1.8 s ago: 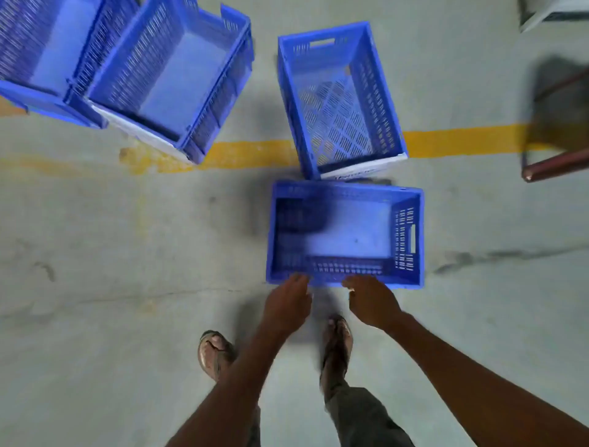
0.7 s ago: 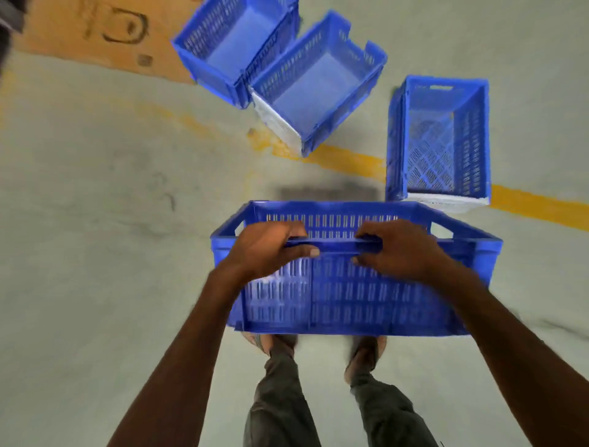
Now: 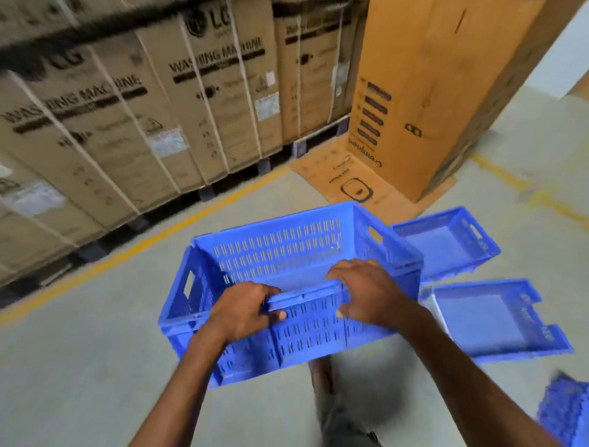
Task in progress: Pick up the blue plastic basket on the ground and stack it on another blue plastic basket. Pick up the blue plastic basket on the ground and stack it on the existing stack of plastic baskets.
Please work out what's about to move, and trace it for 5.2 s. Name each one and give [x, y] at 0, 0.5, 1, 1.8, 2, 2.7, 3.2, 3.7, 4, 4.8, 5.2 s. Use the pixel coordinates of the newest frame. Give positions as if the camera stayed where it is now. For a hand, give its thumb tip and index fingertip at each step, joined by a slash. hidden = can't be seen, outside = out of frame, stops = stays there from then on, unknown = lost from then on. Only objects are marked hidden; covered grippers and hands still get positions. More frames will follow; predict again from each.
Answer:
blue basket with chipped rim: [293, 288] [223, 244] [215, 221] [227, 223] [227, 221] [226, 220] [226, 219] [221, 219] stops
left hand: [285, 314]/[277, 306] [214, 249]/[207, 241] [215, 235]/[209, 230] [205, 238]/[198, 237] [197, 243]/[193, 236] [199, 241]/[194, 236] [197, 240]/[193, 235] [197, 237]/[191, 229] [211, 240]/[206, 232] [330, 259]/[330, 248] [469, 357]/[474, 350]
right hand: [340, 308]/[330, 284] [256, 220]/[244, 217] [229, 221]/[231, 217] [243, 217]/[247, 216] [256, 213]/[257, 206] [252, 208]/[253, 208] [253, 208]/[256, 210] [251, 212]/[253, 210] [252, 218]/[252, 215] [356, 256]/[356, 255] [507, 363]/[505, 357]

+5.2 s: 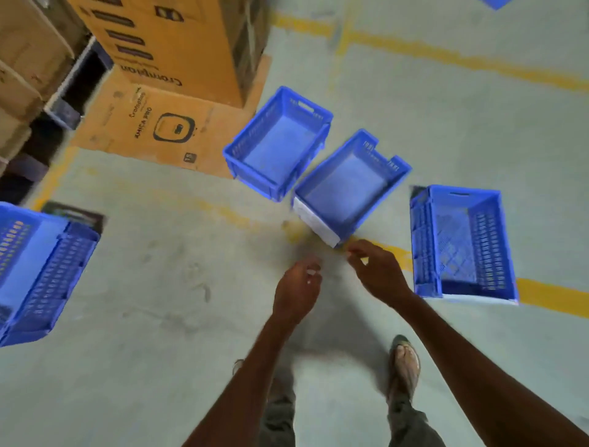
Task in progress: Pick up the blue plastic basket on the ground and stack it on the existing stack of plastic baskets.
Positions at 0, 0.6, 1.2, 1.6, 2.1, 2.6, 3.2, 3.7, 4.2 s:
blue basket with lattice bottom: [463, 244] [463, 244] [459, 249] [427, 290] [379, 283] [275, 242] [133, 249] outside outside
left hand: [317, 277]/[320, 264] [455, 272]/[455, 266] [439, 274]/[441, 267] [497, 269]/[500, 232] [493, 300]/[470, 288] [183, 379]/[112, 368] outside outside outside
right hand: [350, 257]/[346, 252] [467, 276]/[465, 278] [456, 279]/[462, 269] [538, 279]/[540, 277] [523, 289]/[510, 276] [361, 271]/[345, 265] [97, 252]/[67, 262] outside outside

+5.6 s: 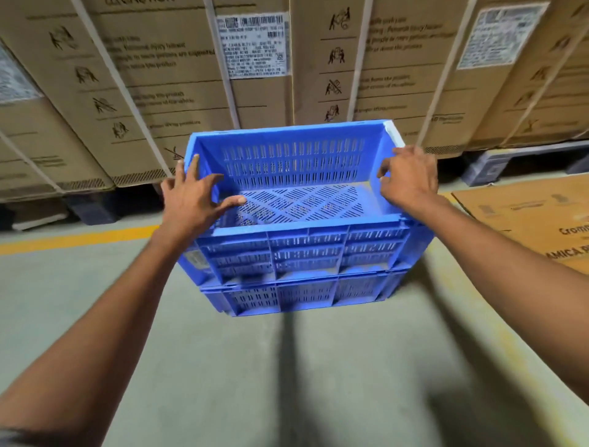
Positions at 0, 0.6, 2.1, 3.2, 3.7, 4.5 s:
blue basket with lattice bottom: [299, 198] [301, 197] [305, 193] [296, 203] [299, 203] [301, 223]
left hand: [240, 195]/[223, 182] [270, 251]/[256, 232] [267, 258]/[240, 240] [256, 196]/[242, 158] [191, 208]/[196, 184] [354, 196]/[340, 157]
right hand: [381, 181]/[381, 176] [337, 249]/[326, 210] [337, 257]/[332, 209] [369, 179]/[375, 170] [376, 194]/[381, 191] [494, 186]/[479, 173]

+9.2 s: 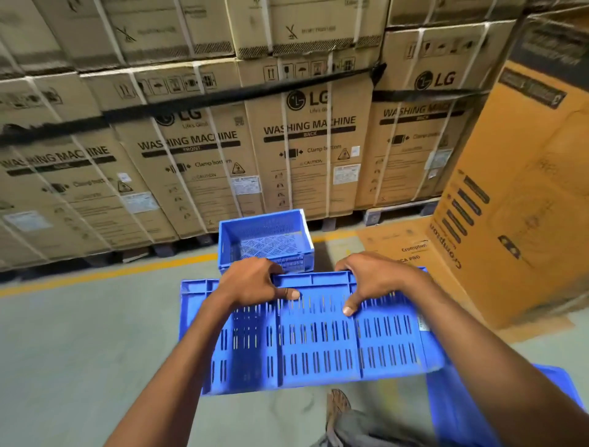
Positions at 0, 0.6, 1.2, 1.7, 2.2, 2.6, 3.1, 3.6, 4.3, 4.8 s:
blue basket with broken handle: [311, 330] [271, 216] [263, 221] [265, 229] [267, 231] [271, 228] [279, 230] [295, 225] [295, 226] [265, 225]
left hand: [302, 294]/[267, 281] [244, 226]/[237, 218] [236, 226]/[237, 222] [234, 239]/[239, 236] [239, 244]/[240, 243] [230, 230]/[218, 224] [223, 234]/[205, 229] [210, 232]/[203, 221] [213, 236]/[206, 224] [237, 246]/[240, 240]
right hand: [344, 317]/[340, 285] [300, 211]/[291, 200] [282, 215]/[279, 214] [289, 227]/[284, 228] [289, 235]/[285, 235] [260, 237]/[264, 233] [249, 231]/[256, 236] [233, 236]/[237, 239] [233, 234]/[243, 240] [278, 233]/[279, 233]

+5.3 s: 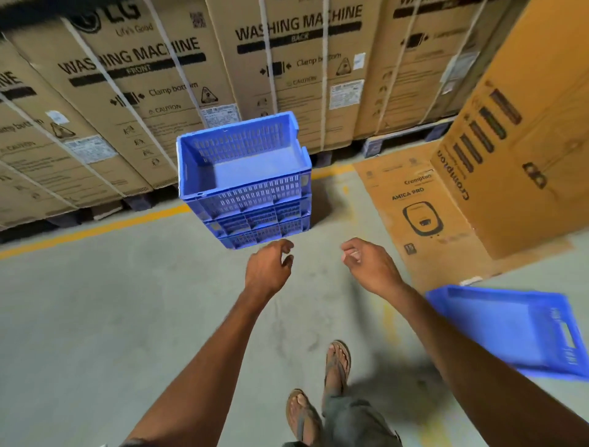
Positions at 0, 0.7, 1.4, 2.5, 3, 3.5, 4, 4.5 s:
blue basket with solid bottom: [511, 330] [511, 330] [493, 328] [329, 247] [261, 149] [225, 116] [229, 120] [225, 111]
left hand: [294, 259]/[296, 250] [488, 375]/[490, 362] [487, 358]/[490, 355] [318, 287]/[304, 280] [256, 168]/[252, 156] [214, 132]/[213, 122] [213, 155]/[219, 151] [190, 118]/[183, 115]
right hand: [350, 260]/[346, 252] [533, 379]/[526, 371] [526, 385]/[528, 356] [359, 279]/[354, 263] [318, 151]/[313, 150] [262, 124]/[257, 121] [269, 140]/[262, 142] [264, 118]/[271, 114]

